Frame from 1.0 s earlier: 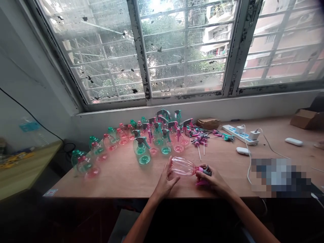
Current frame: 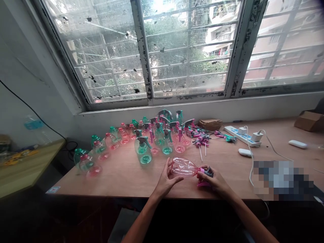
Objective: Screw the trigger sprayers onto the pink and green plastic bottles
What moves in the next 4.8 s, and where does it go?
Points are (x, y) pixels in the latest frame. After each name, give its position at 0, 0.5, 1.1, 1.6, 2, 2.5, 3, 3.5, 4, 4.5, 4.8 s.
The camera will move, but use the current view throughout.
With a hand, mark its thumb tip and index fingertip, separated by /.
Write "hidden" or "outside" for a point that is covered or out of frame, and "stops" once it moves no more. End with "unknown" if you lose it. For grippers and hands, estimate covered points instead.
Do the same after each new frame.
left hand: (182, 177)/(171, 156) (184, 179)/(173, 157) (183, 182)/(173, 156) (183, 181)/(173, 157) (184, 183)/(174, 157) (183, 179)/(175, 158) (184, 180)/(175, 157) (182, 182)/(172, 158) (183, 183)/(172, 157) (184, 185)/(171, 158) (182, 182)/(172, 159)

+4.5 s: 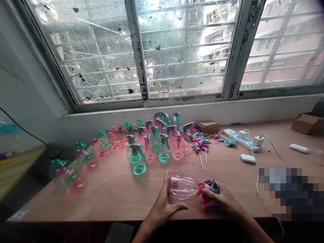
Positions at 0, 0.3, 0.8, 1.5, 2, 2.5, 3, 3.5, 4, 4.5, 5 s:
left hand: (187, 207)/(169, 169) (184, 201)/(171, 170) (186, 206)/(170, 170) (183, 202)/(171, 171) stops

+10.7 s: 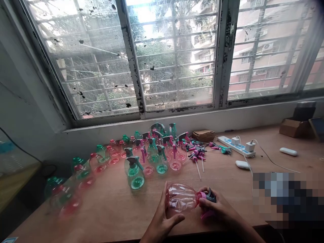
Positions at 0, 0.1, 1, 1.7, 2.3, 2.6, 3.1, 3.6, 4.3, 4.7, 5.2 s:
left hand: (182, 216)/(167, 182) (181, 214)/(168, 183) (181, 214)/(168, 182) (182, 216)/(168, 183) (181, 212)/(169, 182) (182, 213)/(168, 181) (182, 215)/(168, 182) (182, 214)/(168, 181) (181, 213)/(169, 182) (183, 214)/(169, 183) (180, 209)/(170, 183)

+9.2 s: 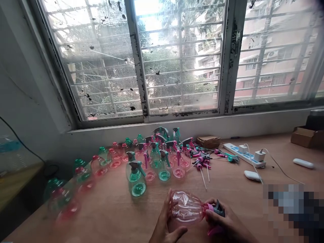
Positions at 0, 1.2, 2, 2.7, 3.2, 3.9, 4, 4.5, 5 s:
left hand: (184, 229)/(170, 191) (184, 234)/(171, 192) (185, 235)/(172, 191) (189, 234)/(170, 191) (189, 230)/(170, 190) (188, 231)/(171, 190) (190, 235)/(171, 190) (190, 232)/(173, 190) (189, 230)/(173, 190)

